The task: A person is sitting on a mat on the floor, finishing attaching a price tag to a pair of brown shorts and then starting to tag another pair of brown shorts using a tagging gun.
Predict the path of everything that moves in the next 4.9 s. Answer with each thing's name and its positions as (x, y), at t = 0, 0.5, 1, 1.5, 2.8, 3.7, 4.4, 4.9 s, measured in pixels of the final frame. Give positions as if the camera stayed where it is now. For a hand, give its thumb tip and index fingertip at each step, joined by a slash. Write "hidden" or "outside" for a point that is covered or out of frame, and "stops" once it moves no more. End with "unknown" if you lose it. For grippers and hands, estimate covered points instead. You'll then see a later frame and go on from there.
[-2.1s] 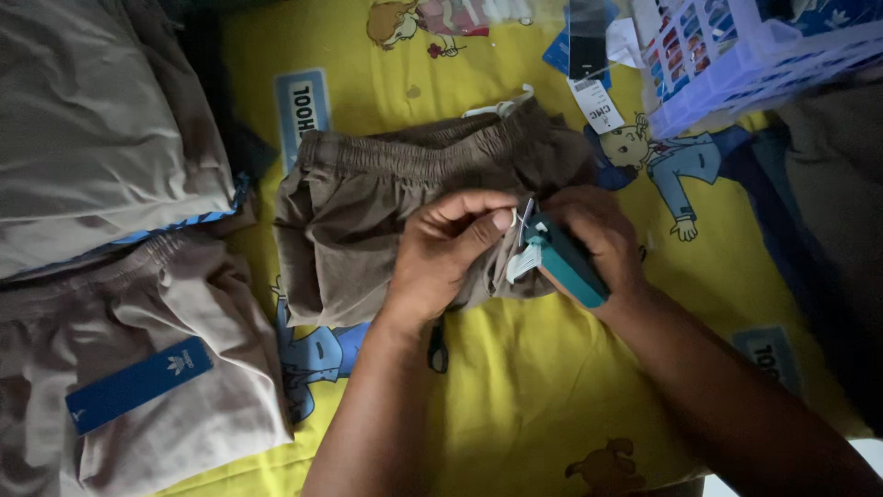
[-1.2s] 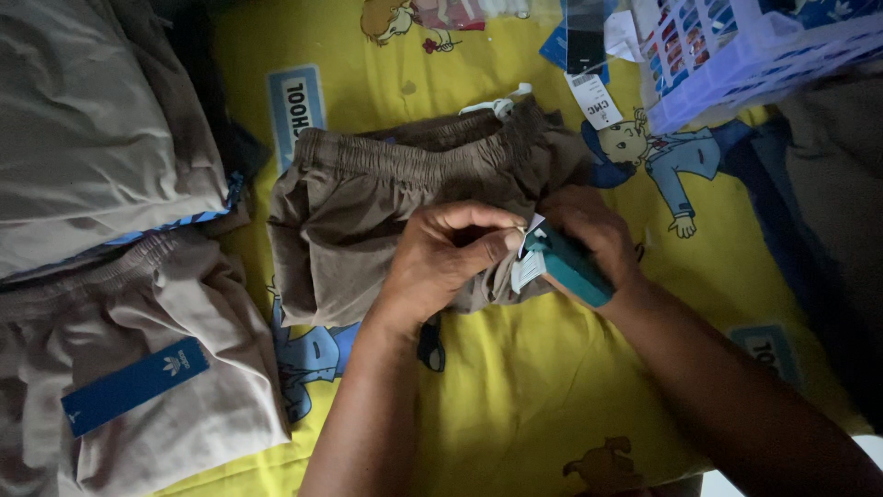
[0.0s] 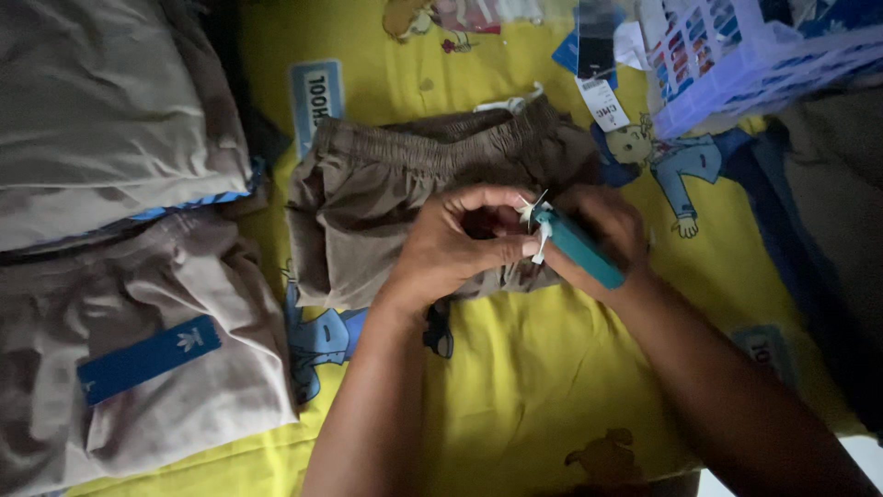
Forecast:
brown shorts with white drawstring: (435, 193) (450, 201) (457, 201) (451, 200) (112, 335) (111, 357) (96, 355) (96, 355)
brown shorts: (842, 186) (842, 186) (842, 186) (842, 186) (842, 186) (842, 186) (842, 186) outside
teal tagging gun: (579, 248) (674, 230) (706, 235) (688, 252) stops
white paper price tag: (535, 204) (534, 208) (522, 211) (516, 203) (141, 345) (151, 349) stops
left hand: (539, 253)/(532, 211) (503, 202)/(504, 204) (368, 225)/(288, 194) (341, 226)/(307, 195) (96, 338)/(15, 290) (124, 393)/outside (483, 296)/(476, 293) (631, 326)/(642, 316)
right hand: (545, 233)/(555, 214) (702, 251)/(692, 201) (648, 225)/(658, 190) (529, 205)/(565, 193) (123, 399)/(82, 315) (195, 362)/(167, 285) (566, 303)/(570, 297) (864, 264)/outside

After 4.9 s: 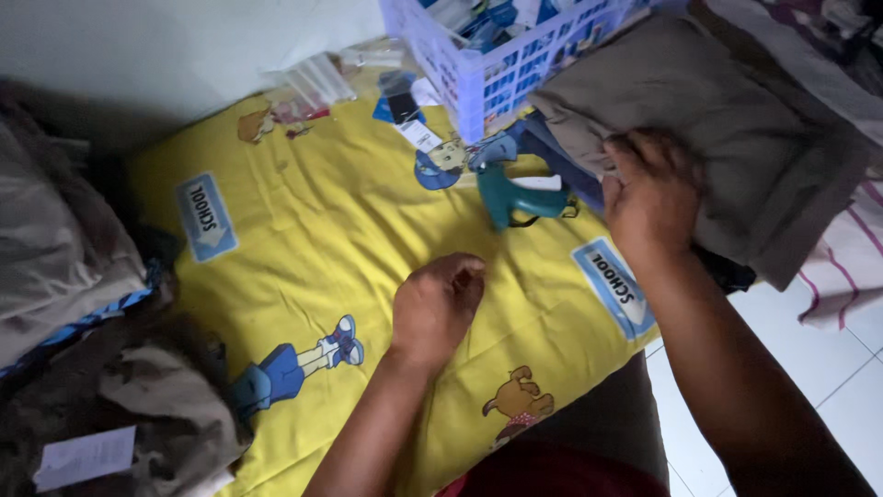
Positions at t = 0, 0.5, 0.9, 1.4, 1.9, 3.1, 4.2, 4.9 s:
brown shorts: (704, 138) (524, 252) (377, 315) (348, 323) (281, 350) (301, 291) (315, 287) (293, 267)
left hand: (478, 278)/(483, 268) (363, 221)/(435, 221) (281, 332)/(277, 309) (242, 306)/(255, 314) (125, 334)/(148, 322) (204, 308)/(125, 277) (230, 404)/(170, 338) (178, 290)/(101, 268)
right hand: (610, 175)/(608, 145) (507, 314)/(481, 285) (406, 372)/(377, 338) (413, 279)/(402, 271) (389, 411)/(392, 425) (357, 236)/(372, 177) (434, 270)/(423, 237) (365, 179)/(357, 153)

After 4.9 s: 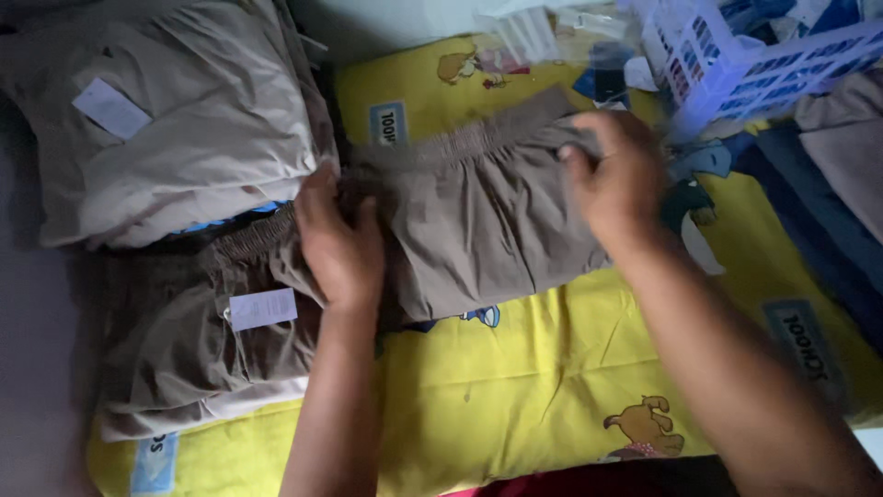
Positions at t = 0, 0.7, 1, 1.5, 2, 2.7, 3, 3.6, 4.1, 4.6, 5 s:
white CMC barcode tag: (618, 118) (618, 118) (618, 118) (618, 118) (618, 118) (618, 118) (611, 117) (548, 221) (498, 255) (513, 234) (531, 243)
left hand: (371, 202)/(329, 163) (482, 239)/(451, 224) (487, 243)/(468, 253) (472, 241)/(481, 234) (483, 230)/(480, 228) (479, 227)/(483, 225) (488, 231)/(490, 230) (484, 241)/(488, 237) (480, 230)/(486, 225) (479, 235)/(475, 220) (484, 239)/(474, 220)
right hand: (568, 149)/(575, 120) (521, 190)/(524, 175) (512, 231)/(508, 221) (500, 232)/(496, 227) (506, 217)/(505, 212) (582, 146)/(576, 147) (620, 139)/(626, 125) (564, 199)/(542, 186) (497, 250)/(489, 193) (521, 225)/(516, 198) (527, 236)/(518, 201)

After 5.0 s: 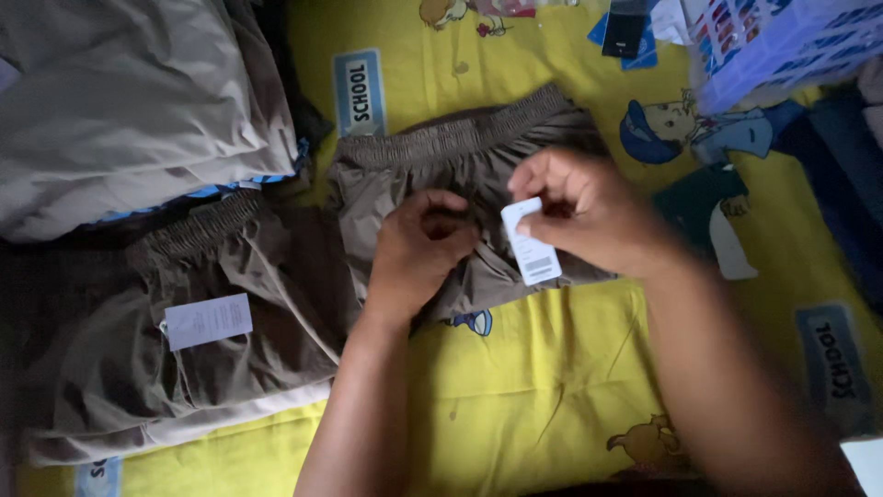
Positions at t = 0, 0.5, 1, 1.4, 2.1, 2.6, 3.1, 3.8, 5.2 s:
teal tagging gun: (704, 214) (704, 214) (704, 214) (704, 214) (691, 208) (626, 253) (524, 251) (519, 251) (539, 255)
white CMC barcode tag: (531, 242) (505, 240) (517, 241) (503, 236) (507, 233) (505, 235) (486, 226) (486, 220) (498, 227)
left hand: (473, 231)/(462, 205) (468, 230)/(462, 201) (469, 222)/(455, 197) (466, 226)/(457, 197) (476, 223)/(455, 196) (480, 224)/(454, 189) (475, 228)/(453, 181) (477, 229)/(453, 173) (486, 233)/(421, 157)
right hand: (525, 233)/(516, 188) (491, 229)/(484, 205) (505, 228)/(501, 195) (487, 226)/(488, 195) (668, 264)/(721, 198) (640, 240)/(612, 200) (551, 246)/(533, 220) (547, 253)/(524, 221) (548, 239)/(535, 219)

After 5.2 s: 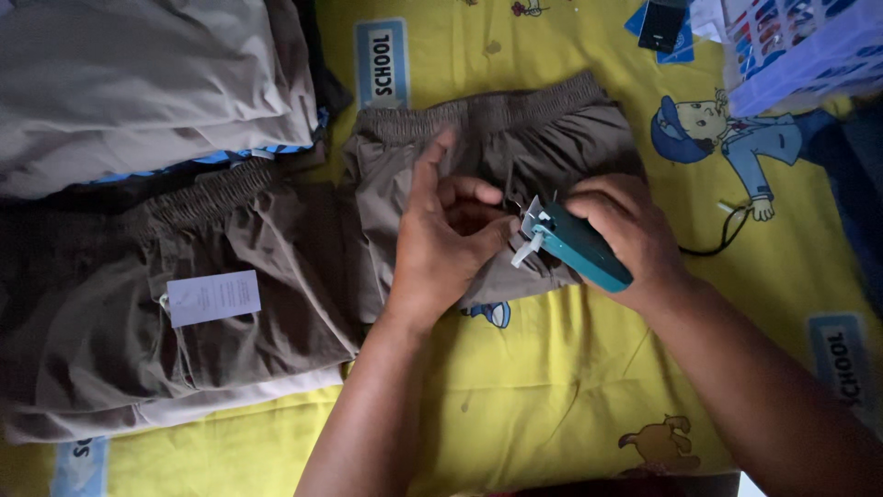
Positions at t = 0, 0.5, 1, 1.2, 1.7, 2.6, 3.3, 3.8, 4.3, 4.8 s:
brown shorts: (490, 193) (494, 191) (493, 188) (492, 188) (491, 190) (512, 195) (495, 201) (503, 209) (497, 218) (320, 246)
teal tagging gun: (582, 248) (590, 250) (594, 249) (595, 250) (596, 251) (726, 180) (748, 180) stops
white CMC barcode tag: (531, 217) (536, 222) (538, 219) (538, 220) (538, 224) (547, 225) (533, 218) (551, 223) (551, 240) (386, 274)
left hand: (517, 223)/(453, 137) (527, 231)/(479, 139) (531, 229)/(486, 140) (532, 234)/(487, 142) (532, 240)/(486, 145) (481, 207)/(471, 159) (397, 189)/(371, 189) (408, 225)/(329, 185) (402, 248)/(372, 204) (198, 287)/(104, 216)
right hand: (578, 233)/(566, 211) (566, 232)/(561, 217) (563, 232)/(561, 217) (559, 235)/(565, 223) (563, 239)/(580, 236) (735, 223)/(758, 155) (570, 199)/(604, 174) (594, 188)/(627, 154) (596, 202)/(622, 157) (457, 217)/(476, 169)

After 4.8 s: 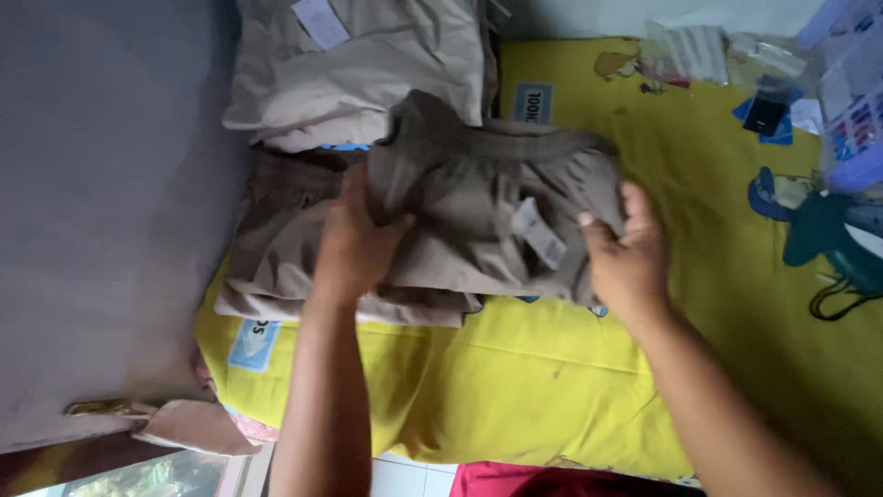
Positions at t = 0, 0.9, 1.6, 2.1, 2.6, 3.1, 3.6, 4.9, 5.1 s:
brown shorts: (494, 207) (324, 230) (323, 220) (318, 223) (338, 229) (346, 231) (338, 226) (342, 229) (347, 229)
white CMC barcode tag: (538, 233) (357, 232) (358, 251) (334, 258) (369, 244) (368, 268) (363, 283) stops
left hand: (408, 216)/(370, 159) (247, 226)/(197, 194) (245, 242)/(194, 186) (273, 204)/(262, 162) (344, 260)/(302, 181) (340, 240)/(305, 193) (305, 231)/(320, 224) (343, 267)/(288, 192) (357, 272)/(289, 187)
right hand: (588, 215)/(610, 183) (398, 239)/(437, 186) (405, 255)/(433, 174) (337, 241)/(324, 181) (352, 255)/(362, 227) (363, 239)/(380, 243) (351, 242)/(364, 241) (353, 257)/(373, 180) (390, 251)/(409, 181)

